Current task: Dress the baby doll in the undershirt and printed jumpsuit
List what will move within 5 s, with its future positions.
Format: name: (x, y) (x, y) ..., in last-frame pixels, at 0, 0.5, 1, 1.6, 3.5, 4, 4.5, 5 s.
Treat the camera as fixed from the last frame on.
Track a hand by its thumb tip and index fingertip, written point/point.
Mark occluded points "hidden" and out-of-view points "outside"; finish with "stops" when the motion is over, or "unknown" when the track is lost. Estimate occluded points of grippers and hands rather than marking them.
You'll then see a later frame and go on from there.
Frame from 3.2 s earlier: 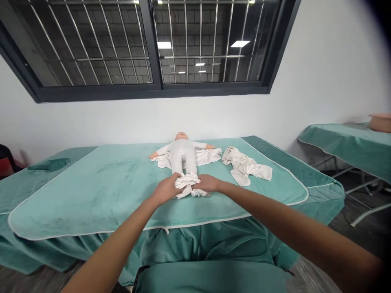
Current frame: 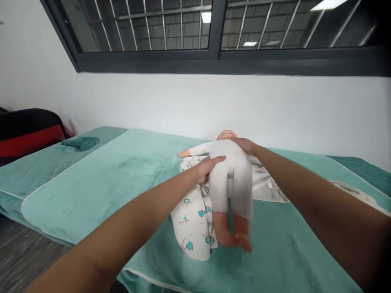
baby doll: hidden (178, 151) (164, 152) (168, 147) stops
white baby pants with teal print: (194, 224) (194, 224) (194, 224) (192, 210) hidden hidden hidden hidden
white baby shirt with teal print: (260, 181) (260, 181) (260, 181) (241, 180) hidden hidden hidden hidden
cream printed baby shirt: (313, 197) (313, 197) (313, 197) (313, 197) (313, 197) (313, 197) (313, 197) outside
cream printed baby pants: (328, 200) (328, 200) (328, 200) (328, 200) (328, 200) (328, 200) (328, 200) (333, 194)

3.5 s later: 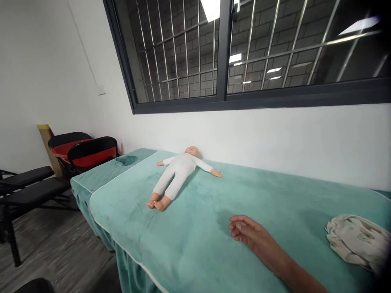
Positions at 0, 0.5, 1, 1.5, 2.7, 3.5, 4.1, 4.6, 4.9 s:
cream printed baby shirt: (364, 243) (364, 243) (364, 243) outside outside outside outside (274, 214) (232, 223)
cream printed baby pants: (345, 232) (345, 232) (345, 232) (355, 230) (311, 243) (271, 225) (299, 247) outside outside
right hand: (237, 221)/(230, 222) (297, 267)/(286, 259) outside (365, 222)/(362, 212) outside (318, 243)/(299, 212) outside (307, 173)/(293, 167) (293, 239)/(291, 220)

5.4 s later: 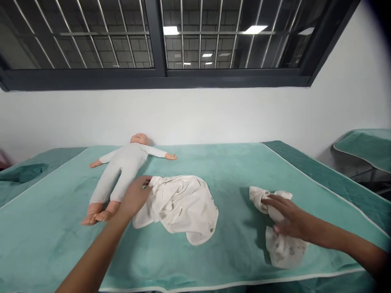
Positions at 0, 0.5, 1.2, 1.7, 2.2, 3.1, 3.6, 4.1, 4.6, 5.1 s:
cream printed baby shirt: (182, 206) (188, 206) (204, 203) (198, 193) (200, 191) (200, 193) (198, 190) (197, 182) stops
cream printed baby pants: (280, 228) (297, 218) (299, 217) stops
left hand: (150, 187)/(155, 181) (182, 181)/(182, 178) (185, 156)/(186, 152) (194, 159)/(189, 156) (155, 160)/(154, 159) (175, 178)/(177, 171) (185, 173)/(184, 169) (186, 166)/(180, 161) (186, 165)/(180, 163) (195, 180)/(191, 173)
right hand: (273, 226)/(261, 202) (285, 208)/(280, 196) (199, 163)/(203, 159) (220, 151)/(212, 149) (237, 157)/(229, 156) (225, 181)/(224, 171) (204, 177)/(205, 168) (202, 168)/(208, 159) (202, 168)/(206, 160) (207, 189)/(204, 182)

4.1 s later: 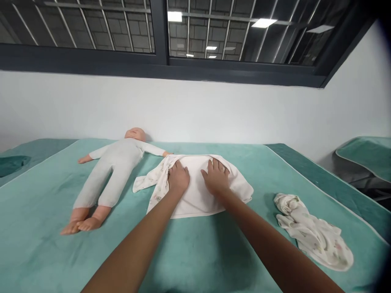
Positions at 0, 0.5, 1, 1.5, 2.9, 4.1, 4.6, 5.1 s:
left hand: (185, 167)/(178, 161) (185, 166)/(178, 163) (195, 184)/(190, 174) (195, 185)/(192, 176) (194, 185)/(193, 177) (192, 190)/(192, 181) (190, 188)/(189, 179) (183, 184)/(180, 175)
right hand: (203, 170)/(209, 161) (202, 170)/(206, 161) (208, 195)/(205, 187) (240, 187)/(237, 189) (237, 170)/(234, 166) (142, 174)/(140, 170) (157, 189)/(148, 181) (218, 203)/(217, 190)

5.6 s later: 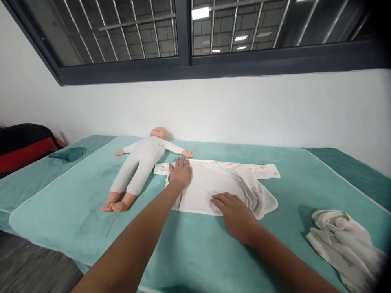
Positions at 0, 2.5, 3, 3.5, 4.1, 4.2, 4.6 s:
baby doll: (145, 154) (181, 167) (215, 182) (217, 187) (224, 186) stops
cream printed baby shirt: (215, 186) (215, 186) (215, 186) (215, 186) (189, 189) (189, 190) (194, 187)
left hand: (190, 167)/(188, 160) (172, 172)/(174, 163) (207, 187)/(205, 179) unknown
right hand: (225, 208)/(210, 202) (181, 132)/(189, 132) (211, 152)/(214, 147) (179, 166)/(181, 163) (186, 165)/(191, 163) (186, 165)/(191, 164) (194, 163)/(193, 161)

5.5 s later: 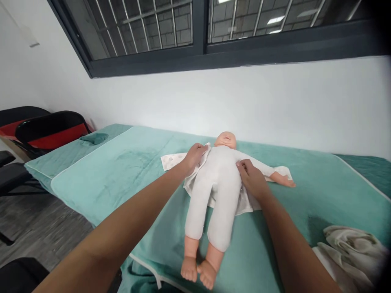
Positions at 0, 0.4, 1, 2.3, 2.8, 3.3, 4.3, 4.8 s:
baby doll: (218, 175) (218, 175) (218, 175) (207, 176) (199, 179) (208, 181) (205, 178) (203, 178)
cream printed baby shirt: (194, 173) (202, 176) (200, 168) (231, 187) (233, 184) (236, 178) (214, 171) (208, 169)
left hand: (210, 145)/(204, 151) (220, 146)/(216, 150) (168, 158)/(172, 150) (239, 157)/(243, 154) (225, 156)/(230, 156) (241, 161)/(246, 154) (192, 153)/(196, 151) (188, 168)/(194, 166)
right hand: (238, 163)/(238, 168) (229, 167)/(229, 163) (233, 165)/(234, 167) (244, 165)/(246, 163) unknown

